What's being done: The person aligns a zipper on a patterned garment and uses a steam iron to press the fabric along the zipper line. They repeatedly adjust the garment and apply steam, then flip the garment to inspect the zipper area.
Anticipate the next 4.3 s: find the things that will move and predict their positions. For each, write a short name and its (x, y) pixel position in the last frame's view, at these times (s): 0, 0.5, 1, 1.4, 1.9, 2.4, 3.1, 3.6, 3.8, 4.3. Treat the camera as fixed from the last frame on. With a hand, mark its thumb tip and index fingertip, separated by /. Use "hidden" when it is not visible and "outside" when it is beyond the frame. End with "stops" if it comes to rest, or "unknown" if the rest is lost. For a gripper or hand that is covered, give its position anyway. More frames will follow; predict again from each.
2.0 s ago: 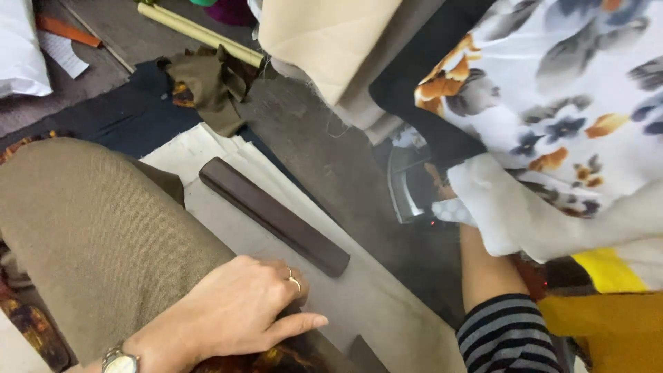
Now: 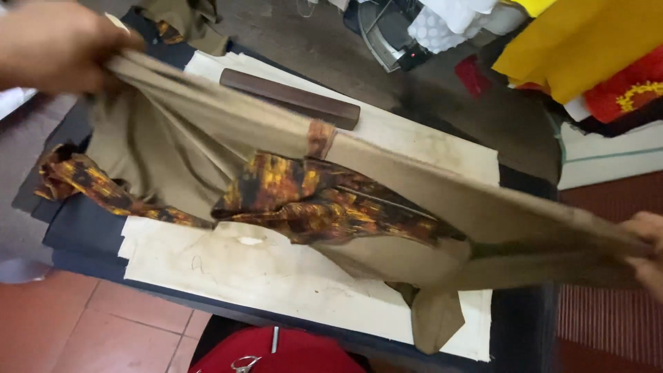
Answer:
orange-brown patterned garment with zipper: (311, 192) (308, 200) (306, 206) (320, 202) (336, 206) (307, 186) (267, 167) (257, 146) (268, 137) (263, 159)

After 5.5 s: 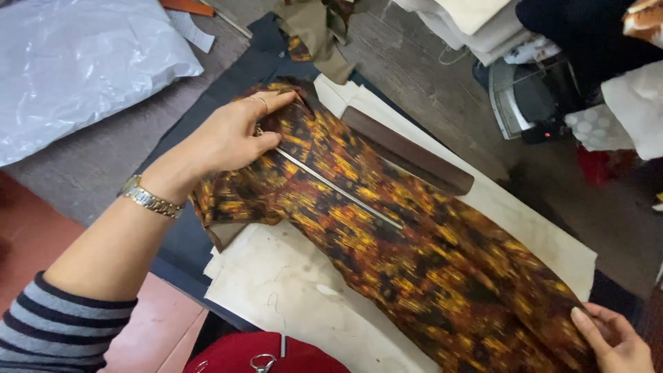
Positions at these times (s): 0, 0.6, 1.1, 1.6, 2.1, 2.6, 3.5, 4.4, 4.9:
left hand: (278, 136)/(295, 93) (294, 146)/(308, 98) (278, 156)/(289, 106) (339, 188)/(337, 174) (361, 253)/(383, 193) (345, 332)/(351, 335) (388, 271)/(392, 267) (392, 272)/(410, 258) (369, 280)/(390, 263)
right hand: (574, 310)/(582, 310) (635, 359)/(632, 359) (585, 366)/(596, 367) (455, 194)/(438, 195) (419, 178)/(424, 180) (487, 252)/(480, 223) (417, 259)/(420, 245) (424, 256)/(425, 246) (407, 255)/(404, 238)

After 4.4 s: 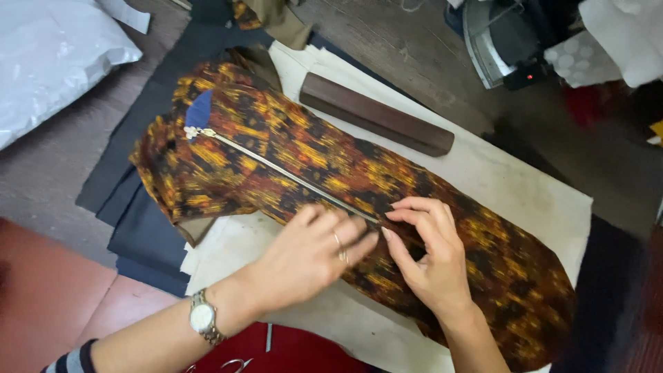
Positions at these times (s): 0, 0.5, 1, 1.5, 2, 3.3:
orange-brown patterned garment with zipper: (352, 202) (344, 202) (344, 202) (318, 200) (298, 199) (321, 199)
left hand: (357, 251)/(375, 233) (333, 261)/(354, 241) (330, 286)/(348, 273) (270, 243)/(290, 227) (228, 210)/(231, 197) (294, 205)/(294, 137)
right hand: (388, 229)/(389, 218) (369, 230)/(364, 212) (370, 217)/(363, 201) (302, 203)/(287, 159) (254, 175)/(229, 134) (306, 234)/(313, 167)

